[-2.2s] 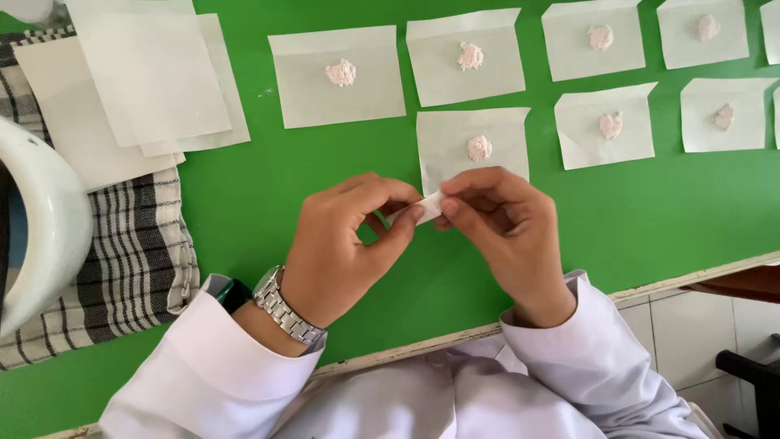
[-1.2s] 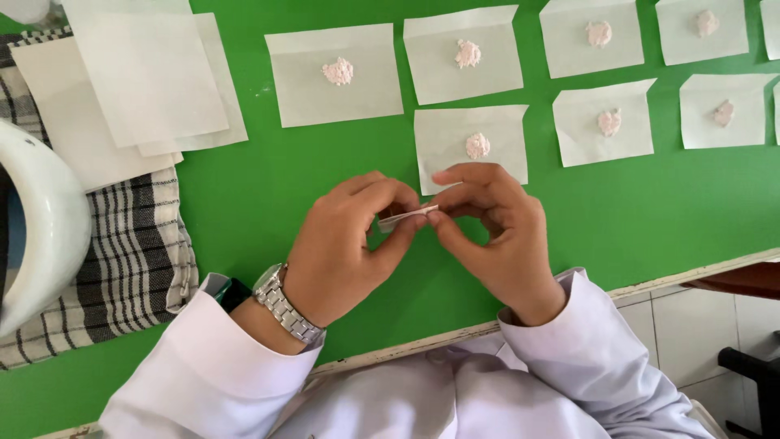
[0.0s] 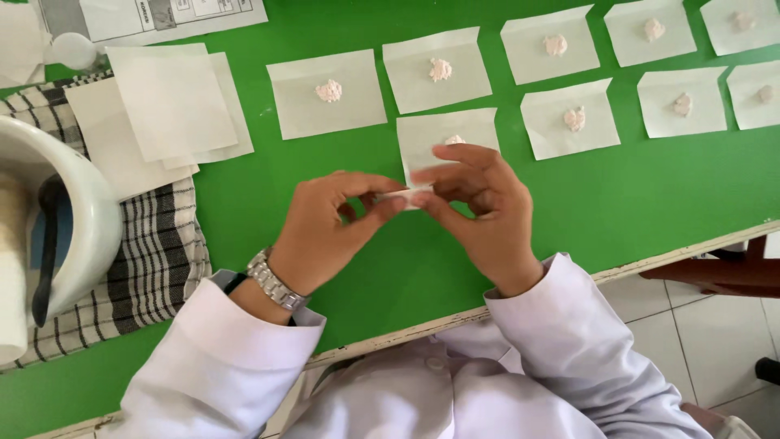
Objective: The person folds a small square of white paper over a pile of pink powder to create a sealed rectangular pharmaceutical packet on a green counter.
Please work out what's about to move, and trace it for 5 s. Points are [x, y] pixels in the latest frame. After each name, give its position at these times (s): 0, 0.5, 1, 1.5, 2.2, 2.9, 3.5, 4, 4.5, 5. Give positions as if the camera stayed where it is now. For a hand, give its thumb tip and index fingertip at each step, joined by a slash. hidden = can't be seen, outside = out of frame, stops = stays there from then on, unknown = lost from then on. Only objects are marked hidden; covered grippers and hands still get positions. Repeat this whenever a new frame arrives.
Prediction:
small folded white paper packet: [405, 198] [419, 192] [415, 190] [436, 198] [416, 175] [329, 178] stops
white paper square with pink powder: [448, 141] [448, 141] [448, 141] [448, 141] [448, 141] [453, 153] [445, 223] [441, 217] stops
left hand: [404, 200]/[406, 193] [422, 212]/[410, 171] [404, 202]/[401, 182] [386, 185]/[423, 185] [394, 190]/[407, 176] [304, 193]/[325, 183] [423, 231]/[416, 192] [395, 221]/[404, 188] [393, 222]/[394, 221] [395, 223]/[401, 212]
right hand: [416, 201]/[437, 157] [448, 183]/[446, 182] [457, 198]/[449, 181] [465, 177]/[465, 186] [430, 239]/[419, 175] [496, 166]/[498, 148] [504, 217]/[505, 193] [473, 216]/[491, 196] [470, 212]/[483, 194] [474, 200]/[480, 176]

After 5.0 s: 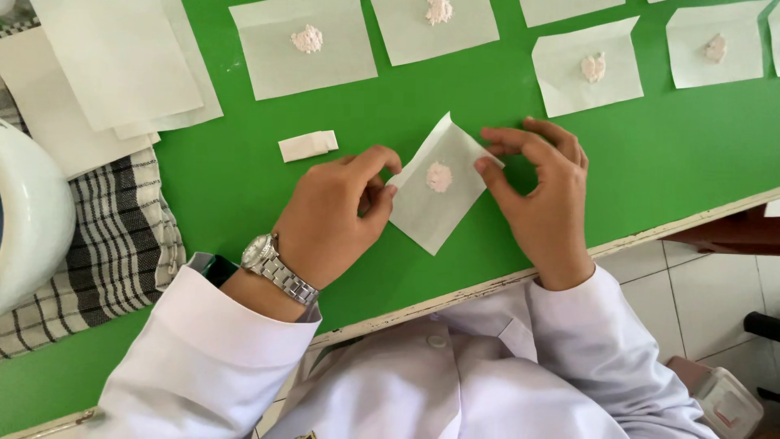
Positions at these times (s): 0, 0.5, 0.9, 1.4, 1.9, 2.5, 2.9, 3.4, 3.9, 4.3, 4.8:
white paper square with pink powder: [440, 183] [444, 183] [444, 183] [444, 190] [439, 202] [438, 204] [440, 200] [449, 186] [439, 186] [437, 205] [438, 208]
left hand: [390, 192]/[396, 179] [394, 205]/[404, 169] [397, 204]/[406, 180] [402, 198]/[398, 193] [403, 198]/[400, 190] [403, 198]/[397, 193] [402, 196]/[397, 193] [392, 196]/[394, 186] [397, 219]/[388, 177] [395, 215]/[396, 185] [381, 206]/[398, 188]
right hand: [478, 162]/[486, 134] [492, 151]/[481, 128] [465, 161]/[474, 140] [463, 175]/[474, 157] [452, 191]/[450, 180] [449, 194]/[450, 187] [457, 182]/[463, 174] [497, 170]/[516, 139] [477, 176]/[466, 151] [450, 164]/[424, 144] [455, 170]/[440, 177]

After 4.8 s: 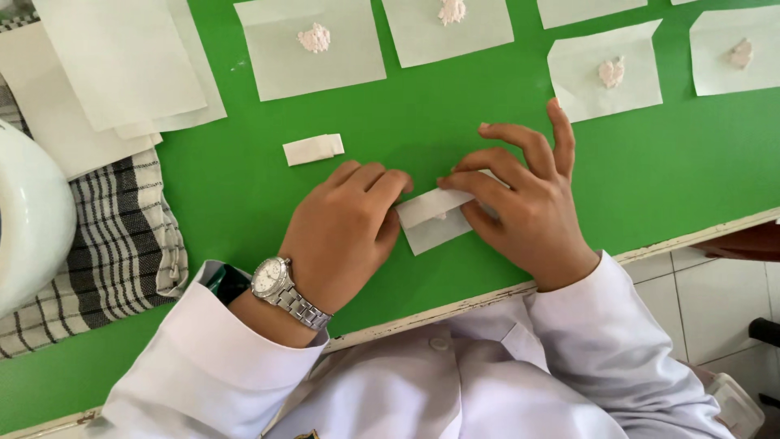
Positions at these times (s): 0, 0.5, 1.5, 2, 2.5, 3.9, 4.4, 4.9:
white paper square with pink powder: [444, 215] [442, 203] [445, 183] [443, 171] [443, 171] [452, 188] [453, 198] [460, 174]
left hand: [385, 211]/[403, 193] [390, 206]/[401, 179] [400, 223]/[408, 234] [391, 209]/[414, 191] [404, 200]/[403, 194] [408, 196]/[395, 200] [409, 199]/[396, 203] [406, 196]/[402, 200]
right hand: [462, 176]/[447, 183] [458, 167]/[444, 156] [472, 218]/[462, 195] [473, 189]/[467, 182] [492, 181]/[489, 170] [466, 166]/[470, 169] [471, 179]/[474, 186] [497, 157]/[501, 120]

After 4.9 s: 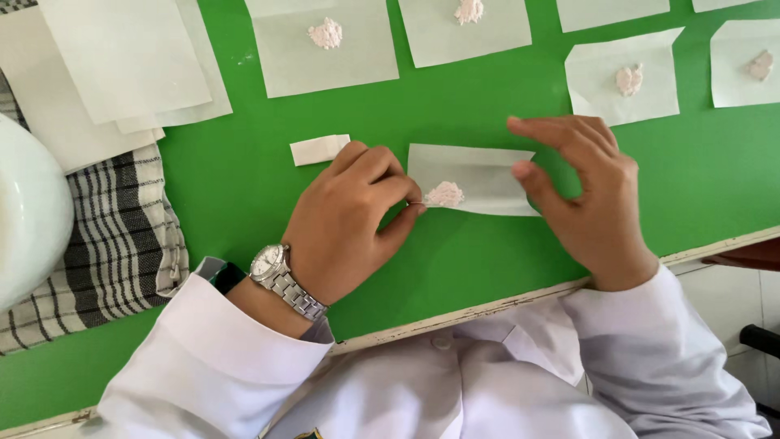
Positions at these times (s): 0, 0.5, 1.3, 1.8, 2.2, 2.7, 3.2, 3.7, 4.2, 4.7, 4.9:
left hand: [416, 200]/[412, 204] [417, 197]/[417, 195] [416, 169]/[426, 173] [429, 160]/[430, 156] [422, 161]/[432, 107] [424, 169]/[424, 109] [425, 169]/[424, 107] [426, 175]/[422, 110] stops
right hand: [512, 163]/[518, 125] [525, 197]/[529, 190] [518, 179]/[536, 183] [516, 169]/[532, 175] [515, 168]/[538, 158] [520, 167]/[533, 152] [521, 165]/[534, 152] stops

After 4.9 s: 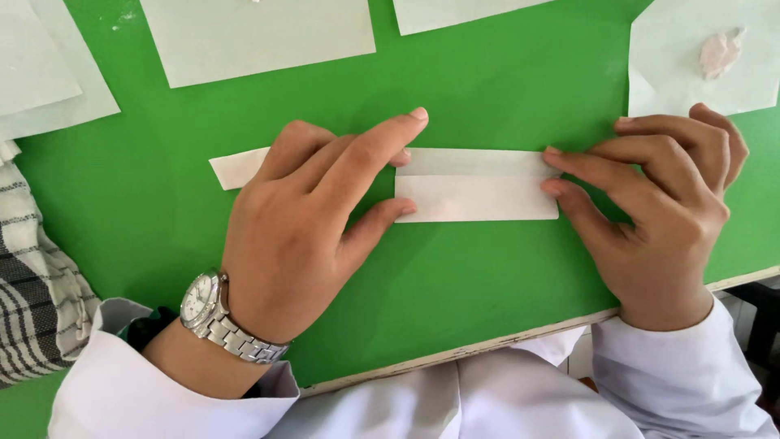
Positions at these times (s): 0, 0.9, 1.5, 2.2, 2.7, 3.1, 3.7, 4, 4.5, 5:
left hand: [411, 192]/[409, 123] [409, 187]/[399, 184] [408, 186]/[395, 202] [413, 188]/[386, 208] [401, 199]/[387, 196] [403, 204]/[394, 196] [401, 206]/[394, 189] stops
right hand: [544, 171]/[559, 159] [510, 185]/[514, 192] [481, 198]/[520, 209] [455, 201]/[517, 207] [524, 208]/[539, 184] [550, 211]/[563, 186] [437, 206]/[443, 210] [492, 203]/[502, 189] [533, 208]/[552, 185] [468, 181]/[482, 129]

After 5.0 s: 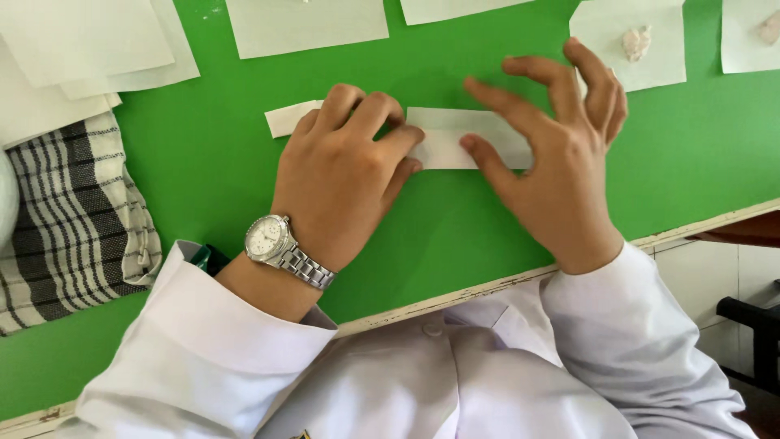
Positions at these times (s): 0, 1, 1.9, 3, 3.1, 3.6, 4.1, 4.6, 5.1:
white paper square with pink powder: [470, 138] [472, 151] [469, 146] [469, 145] [470, 143] [469, 145] [466, 141] [467, 149] [464, 152]
left hand: [408, 160]/[408, 143] [415, 146]/[414, 143] [414, 139]/[422, 131] [397, 143]/[426, 112] [398, 140]/[425, 115] [400, 137]/[419, 133] [406, 133]/[411, 125] [397, 137]/[425, 138] [400, 145]/[408, 142]
right hand: [465, 131]/[472, 86] [475, 136]/[479, 134] [485, 127]/[476, 141] [487, 129]/[489, 143] [481, 139]/[489, 147] [469, 139]/[478, 137] [499, 133]/[502, 122] [506, 140]/[504, 148] [502, 148]/[497, 155]

